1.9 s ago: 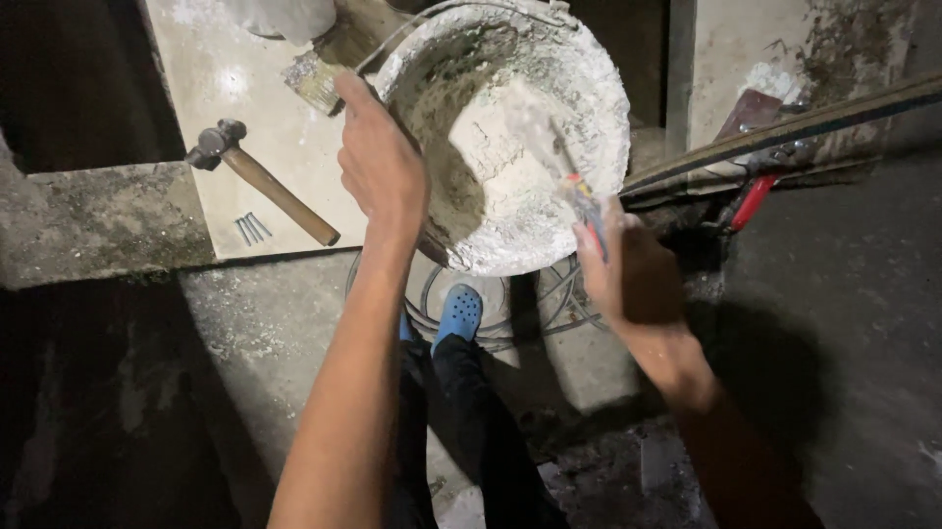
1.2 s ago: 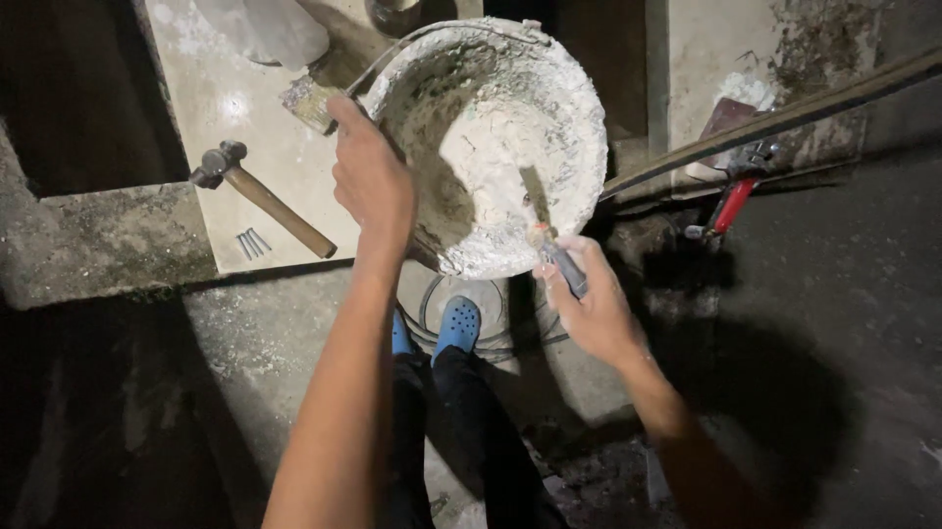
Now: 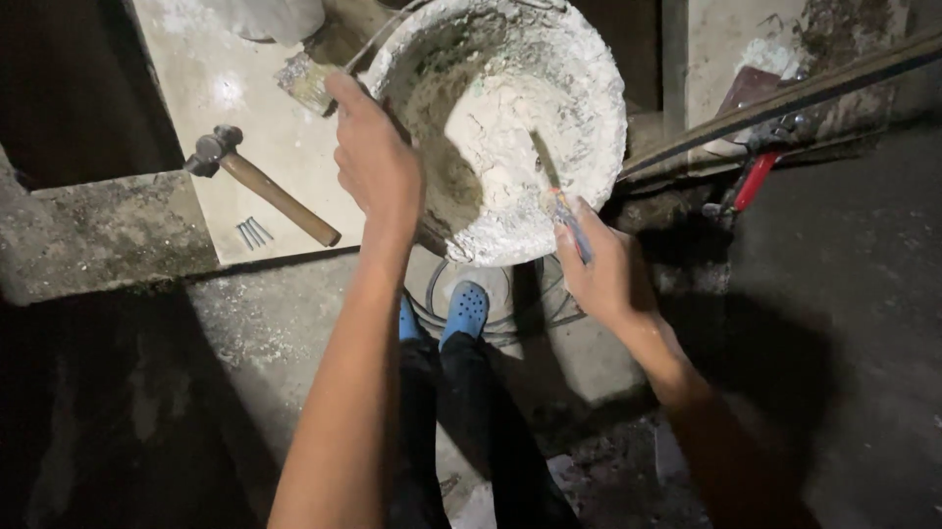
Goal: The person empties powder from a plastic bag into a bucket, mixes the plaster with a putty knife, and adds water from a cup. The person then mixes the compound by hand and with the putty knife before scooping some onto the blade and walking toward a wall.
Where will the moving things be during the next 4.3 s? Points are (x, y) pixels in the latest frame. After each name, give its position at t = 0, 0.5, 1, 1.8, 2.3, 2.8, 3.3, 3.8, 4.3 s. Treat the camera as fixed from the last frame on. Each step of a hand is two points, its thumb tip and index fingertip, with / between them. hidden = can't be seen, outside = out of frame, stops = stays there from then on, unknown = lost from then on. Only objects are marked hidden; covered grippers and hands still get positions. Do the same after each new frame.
plaster-coated bucket: (495, 128) (493, 128) (493, 125) (496, 129) (498, 135) (496, 132) (497, 128) (493, 132) (495, 154)
putty knife with red and black handle: (556, 195) (567, 200) (560, 203) (513, 170) (524, 178) (524, 169) (550, 181) (548, 188) (552, 189)
left hand: (403, 141)/(326, 77) (415, 136)/(331, 82) (408, 135)/(334, 80) (397, 132)/(328, 75) (375, 116)/(332, 72) (368, 116)/(332, 84) (373, 118)/(328, 75) (398, 132)/(333, 79) (420, 273)/(382, 220)
right hand: (560, 228)/(567, 196) (567, 241)/(579, 198) (567, 241)/(583, 203) (543, 175)/(527, 171) (548, 189)/(537, 187) (552, 186)/(534, 183) (549, 192)/(543, 177) (567, 224)/(568, 185) (691, 338)/(712, 282)

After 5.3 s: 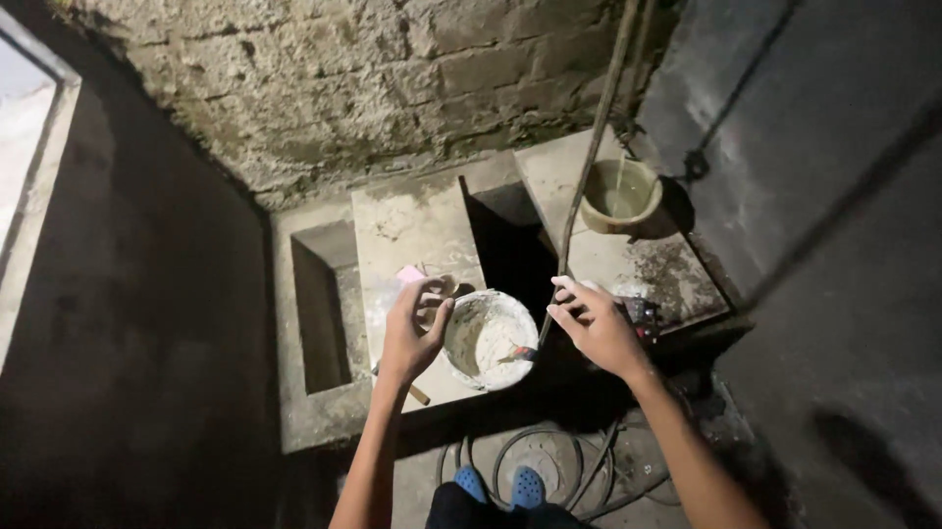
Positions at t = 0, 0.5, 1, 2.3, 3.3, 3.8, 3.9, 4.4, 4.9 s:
small metal cup: (443, 288) (443, 288) (443, 288) (450, 252) (653, 258) (757, 295) (784, 300) (892, 310) (825, 256)
left hand: (450, 303)/(440, 282) (427, 284)/(418, 272) (432, 292)/(428, 283) (429, 271)/(427, 254) (593, 263)/(610, 246) (670, 271)/(688, 258) (688, 273)/(707, 258) (789, 293)/(807, 273) (723, 253)/(729, 236)
right hand: (552, 309)/(553, 281) (471, 273)/(470, 255) (445, 276)/(449, 261) (442, 265)/(453, 230) (628, 274)/(669, 231) (731, 305)/(782, 269) (761, 309)/(811, 272) (882, 327)/(933, 283) (815, 266)/(850, 226)

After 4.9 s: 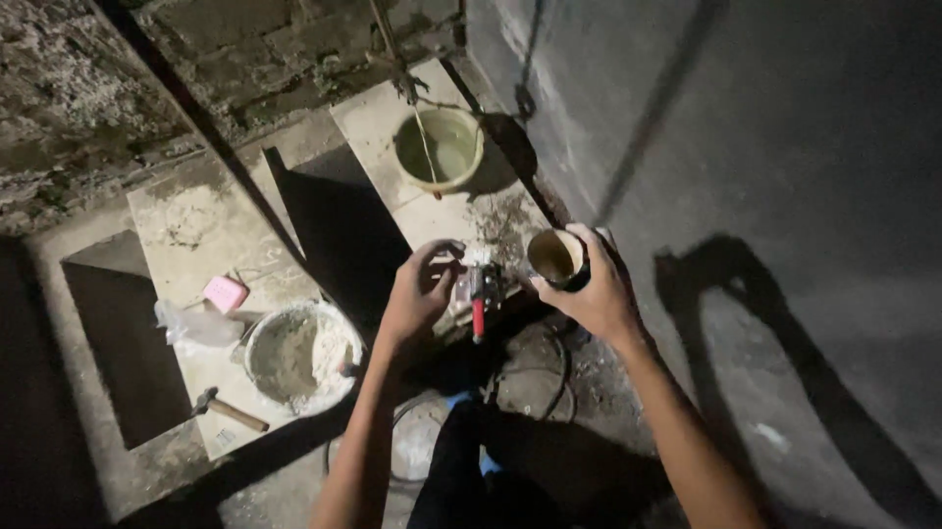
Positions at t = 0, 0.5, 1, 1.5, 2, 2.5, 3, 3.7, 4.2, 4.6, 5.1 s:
small metal cup: (556, 257) (506, 165) (470, 128) (443, 143) (443, 157) (441, 159) (441, 160) (448, 116) (473, 76) (484, 105) (496, 232)
left hand: (454, 269)/(458, 247) (437, 196)/(439, 177) (438, 166)/(432, 152) (423, 162)/(417, 148) (421, 166)/(418, 152) (421, 165)/(417, 153) (417, 164)/(414, 154) (414, 148)/(409, 138) (420, 115)/(417, 101) (413, 151)/(411, 121) (388, 274)/(382, 241)
right hand: (537, 279)/(567, 226) (499, 191)/(518, 140) (466, 143)/(469, 106) (449, 159)/(444, 127) (452, 170)/(443, 143) (451, 172)/(440, 145) (449, 172)/(437, 148) (446, 133)/(451, 99) (468, 103)/(483, 45) (474, 143)/(491, 68) (487, 274)/(500, 191)

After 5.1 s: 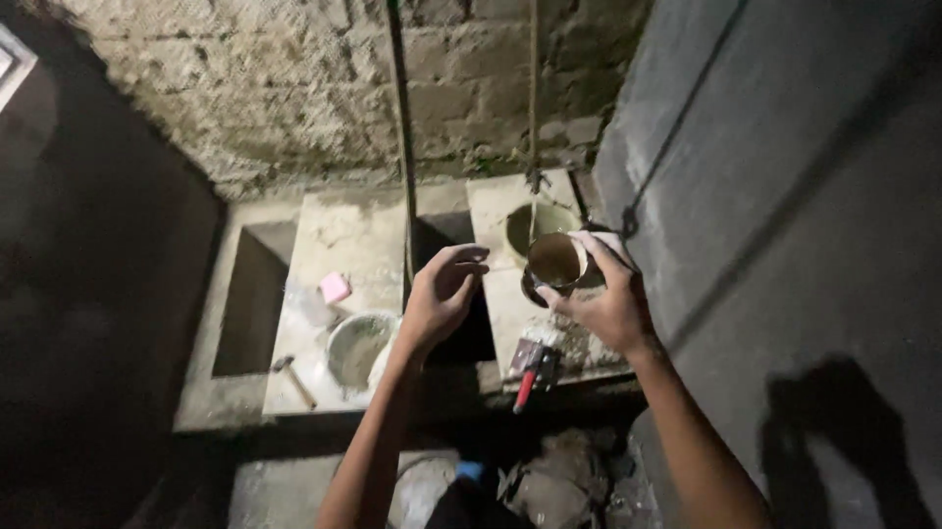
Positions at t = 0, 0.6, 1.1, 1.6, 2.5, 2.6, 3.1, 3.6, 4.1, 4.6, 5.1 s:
small metal cup: (556, 264) (394, 335) (278, 370) (320, 331) (370, 360) (368, 361) (362, 361) (360, 365) (366, 371) (362, 370) (360, 348)
left hand: (474, 275)/(479, 252) (313, 346)/(318, 324) (207, 360)/(216, 341) (255, 336)/(260, 320) (325, 353)/(320, 331) (329, 352)/(321, 328) (328, 362)/(323, 328) (327, 361)/(323, 329) (328, 361)/(323, 329) (328, 360)/(322, 329) (323, 346)/(317, 326)
right hand: (541, 290)/(567, 239) (382, 365)/(405, 302) (255, 397)/(279, 343) (302, 356)/(323, 309) (359, 367)/(375, 340) (356, 367)/(372, 342) (351, 367)/(364, 345) (350, 370)/(358, 353) (355, 379)/(370, 355) (350, 378)/(363, 352) (349, 360)/(361, 327)

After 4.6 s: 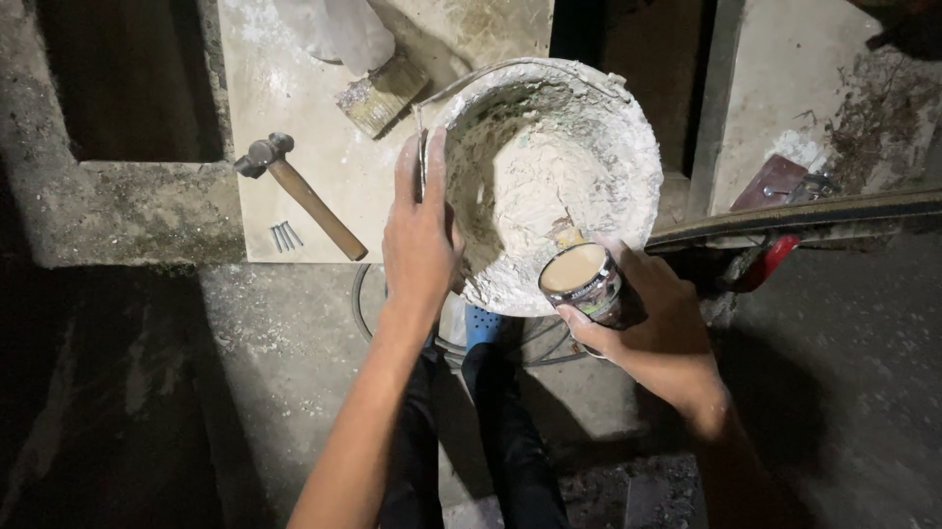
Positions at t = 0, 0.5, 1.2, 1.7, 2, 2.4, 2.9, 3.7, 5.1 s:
plaster-coated bucket: (545, 187) (539, 195) (539, 195) (539, 195) (539, 195) (539, 195) (537, 191) (482, 187) (486, 195)
putty knife with red and black handle: (567, 232) (567, 232) (567, 232) (567, 232) (567, 232) (567, 232) (567, 232) (521, 230) (502, 256)
small metal cup: (583, 285) (621, 252) outside outside (496, 2) (494, 12) stops
left hand: (442, 212)/(438, 129) (448, 189)/(436, 127) outside outside (470, 4)/outside (473, 88)/(435, 53) (435, 153)/(414, 142) (376, 200)/(353, 188) (376, 209)/(352, 199)
right hand: (565, 314)/(592, 240) (599, 292)/(663, 195) outside (492, 10)/outside (492, 29)/outside (556, 61)/(587, 10) (618, 120)/(613, 61) (528, 274)/(529, 229) (520, 262)/(524, 256)

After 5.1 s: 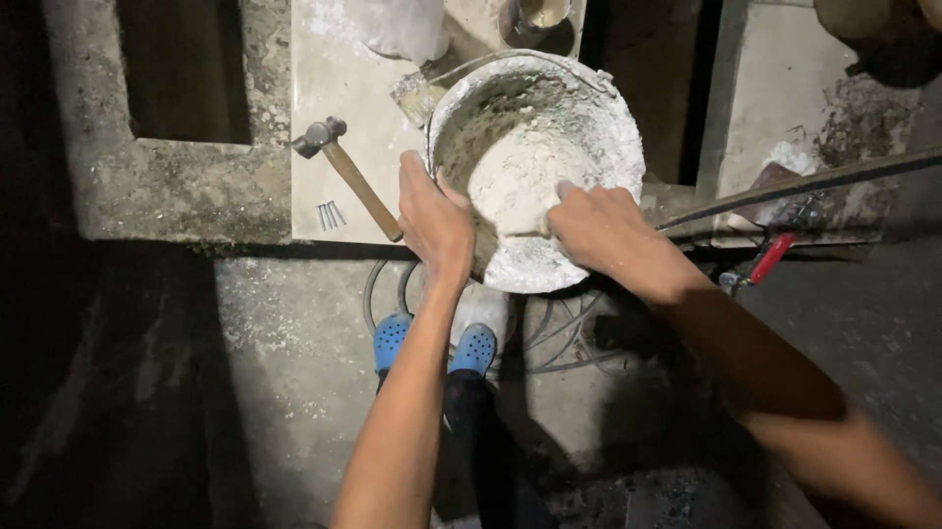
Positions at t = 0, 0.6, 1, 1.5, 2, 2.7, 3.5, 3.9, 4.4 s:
putty knife with red and black handle: (539, 234) (526, 196) (497, 192) (544, 234) (535, 207) (541, 209) (536, 228) (547, 226) (541, 209)
left hand: (442, 173)/(422, 162) (457, 111)/(430, 84) (444, 117)/(421, 82) (446, 119)/(427, 94) (451, 118)/(428, 97) (455, 120)/(432, 92) (453, 122)/(428, 90) stops
right hand: (564, 231)/(566, 227) (555, 190)/(550, 184) (520, 186)/(514, 180) (573, 222)/(575, 224) (565, 206)/(563, 205) (566, 227)/(565, 219) (570, 230)/(566, 225) (573, 227)/(571, 222) (567, 210)/(569, 213)

